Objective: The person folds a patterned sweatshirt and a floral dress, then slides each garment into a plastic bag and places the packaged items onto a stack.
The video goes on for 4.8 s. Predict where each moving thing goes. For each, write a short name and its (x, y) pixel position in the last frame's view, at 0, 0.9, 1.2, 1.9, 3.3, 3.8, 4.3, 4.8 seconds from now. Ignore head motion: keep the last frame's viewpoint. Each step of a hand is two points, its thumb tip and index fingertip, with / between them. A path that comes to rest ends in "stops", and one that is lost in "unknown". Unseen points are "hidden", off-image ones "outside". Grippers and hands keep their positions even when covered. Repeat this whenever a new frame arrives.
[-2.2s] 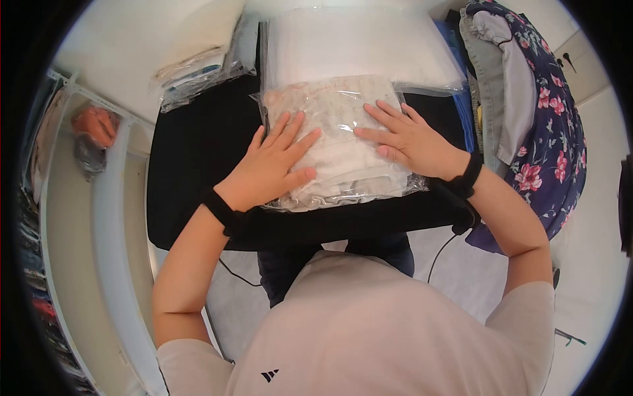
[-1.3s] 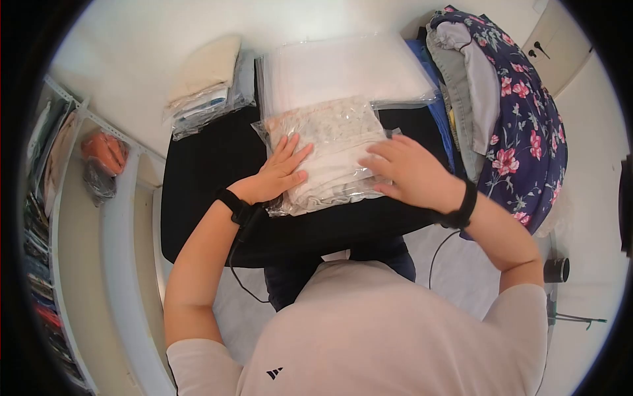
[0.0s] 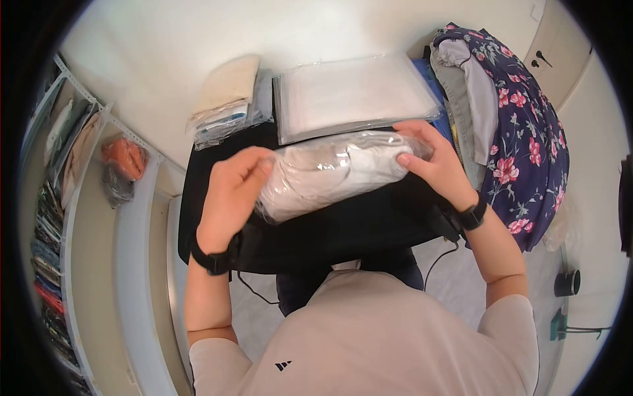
bagged patterned sweatshirt: (336, 174) (324, 173) (330, 190) (330, 194) (331, 197) (330, 203) (275, 137) (219, 76)
left hand: (268, 162)/(272, 159) (277, 161)/(281, 160) (278, 175)/(290, 181) (286, 180)/(294, 190) (281, 181)/(292, 188) (285, 191)/(300, 191) (212, 137)/(234, 134) (198, 84)/(205, 87)
right hand: (398, 163)/(397, 130) (373, 146)/(361, 150) (375, 169)/(369, 174) (376, 171)/(378, 179) (377, 176)/(370, 173) (376, 180)/(377, 173) (406, 189)/(405, 182) (412, 207)/(409, 201)

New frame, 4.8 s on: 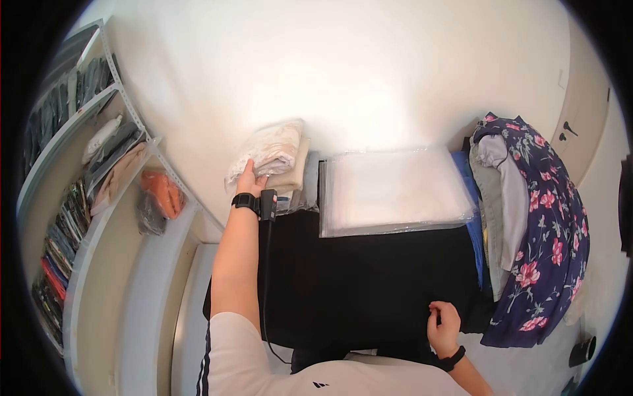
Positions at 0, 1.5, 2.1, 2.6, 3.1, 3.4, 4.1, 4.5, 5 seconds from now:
navy floral dress: (549, 233) (566, 234) (563, 229) (465, 310) (431, 323) (429, 322) (498, 386) (505, 376) (506, 365)
left hand: (248, 153)/(254, 157) (332, 248)/(326, 262) (331, 247)/(324, 261) (384, 280)/(383, 292) (396, 321)/(398, 299) (394, 320)/(397, 299) (474, 390)/(487, 372) (504, 321)/(513, 310) (525, 345)/(532, 344)
right hand: (436, 309)/(434, 304) (518, 170)/(526, 163) (610, 171)/(605, 162) (423, 351)/(417, 338) (450, 274)/(445, 245) (451, 270)/(454, 247) (571, 359)/(582, 350) unknown

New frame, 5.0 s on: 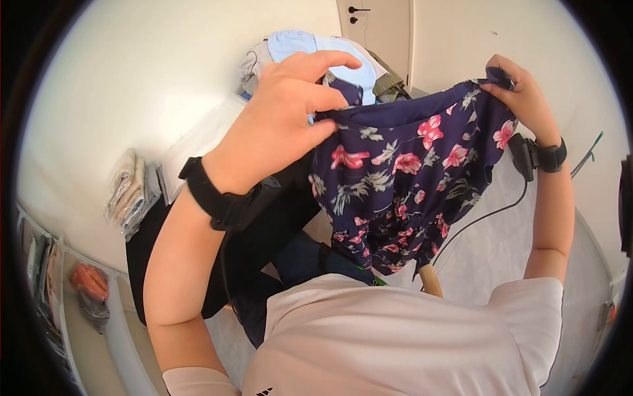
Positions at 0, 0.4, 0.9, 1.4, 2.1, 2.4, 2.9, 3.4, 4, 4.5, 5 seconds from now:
navy floral dress: (404, 183) (423, 176) (400, 184) (402, 173) (412, 176) (412, 187) (367, 180) (375, 214) (385, 168) (381, 160) (384, 170)
left hand: (325, 117)/(326, 105) (321, 119)/(317, 113) (318, 133)/(306, 132) (302, 109)/(307, 107) (326, 82)/(328, 102) (373, 105)/(367, 132) (352, 102)/(351, 128) (369, 114)/(367, 132) (376, 84)/(384, 97) (334, 69)/(325, 84) (368, 89)/(370, 94)
right hand: (484, 83)/(490, 71) (482, 101)/(482, 83) (470, 98)/(473, 86) (481, 96)/(485, 88) (495, 95)/(489, 108) (464, 112)/(456, 118) (364, 110)/(362, 110) (354, 168)/(355, 123) (407, 136)/(386, 114) (400, 117)/(397, 112) (420, 135)/(421, 124)

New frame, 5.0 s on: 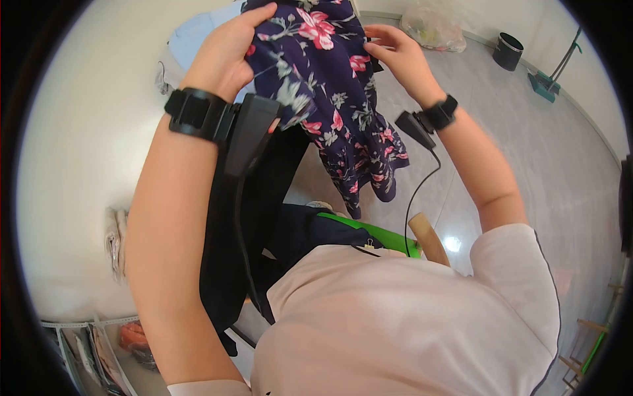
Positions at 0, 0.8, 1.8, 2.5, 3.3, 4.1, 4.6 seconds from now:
navy floral dress: (334, 104) (346, 128) (334, 134) (327, 131) (320, 134) (325, 142) (276, 96)
left hand: (271, 9)/(278, 16) (273, 28)/(280, 34) (223, 32)/(227, 35) (220, 41)/(227, 42) (202, 86)/(210, 84) (180, 246)/(173, 240) (191, 224)/(186, 223)
right hand: (366, 49)/(364, 36) (352, 170)/(366, 153) (396, 185)/(398, 178) (396, 191)/(396, 184) (426, 165)/(431, 160) (421, 82)/(420, 73) (371, 40)/(368, 35)

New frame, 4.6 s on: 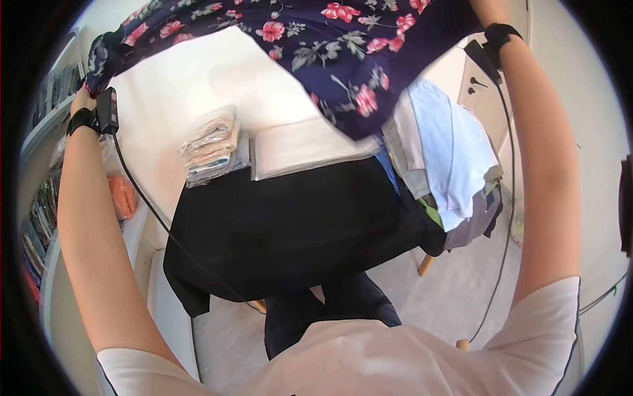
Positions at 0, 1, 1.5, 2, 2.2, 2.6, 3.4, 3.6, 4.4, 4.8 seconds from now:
navy floral dress: (307, 35) (279, 200) (282, 196) (299, 188) (299, 188) (295, 185) stops
left hand: (98, 80)/(104, 81) (159, 237)/(159, 234) (171, 215)/(162, 207) (284, 240)/(286, 214) (284, 241)/(289, 217) (283, 240)/(288, 216) (307, 244)/(312, 236) (306, 239)/(309, 233) (288, 238)/(285, 236) (288, 236)/(284, 236)
right hand: outside (384, 218)/(369, 203) (397, 217)/(382, 195) (406, 191)/(403, 192) (414, 175)/(411, 189) (384, 176)/(396, 183) (376, 215)/(362, 198) (377, 197)/(363, 181) (411, 208)/(413, 205) (407, 195)/(408, 204)

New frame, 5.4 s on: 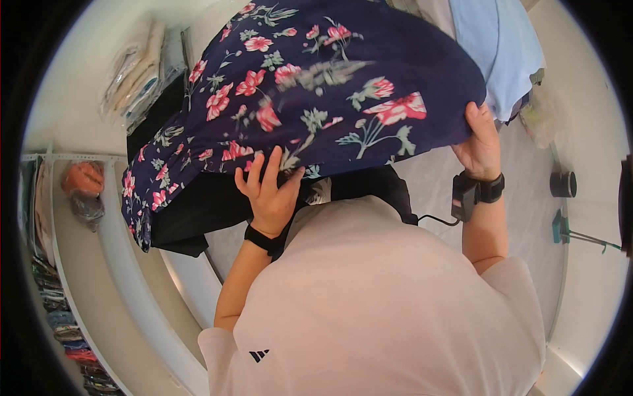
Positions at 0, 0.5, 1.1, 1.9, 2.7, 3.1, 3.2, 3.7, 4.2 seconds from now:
navy floral dress: (282, 99) (279, 105) (260, 111) (222, 81) (234, 77) (231, 78) (234, 75) (229, 70) (235, 76)
left hand: (295, 176)/(301, 173) (294, 183)/(297, 179) (266, 185)/(259, 140) (225, 147)/(221, 144) (213, 132)/(213, 139) (211, 135)/(209, 139) (209, 135)/(208, 140) (167, 119)/(166, 113) (254, 72)/(257, 48)
right hand: (464, 106)/(445, 82) (432, 142)/(424, 139) (442, 149)/(432, 140) outside (352, 17)/(364, 21) (355, 12)/(370, 19) (354, 6)/(369, 13) outside (274, 4)/outside

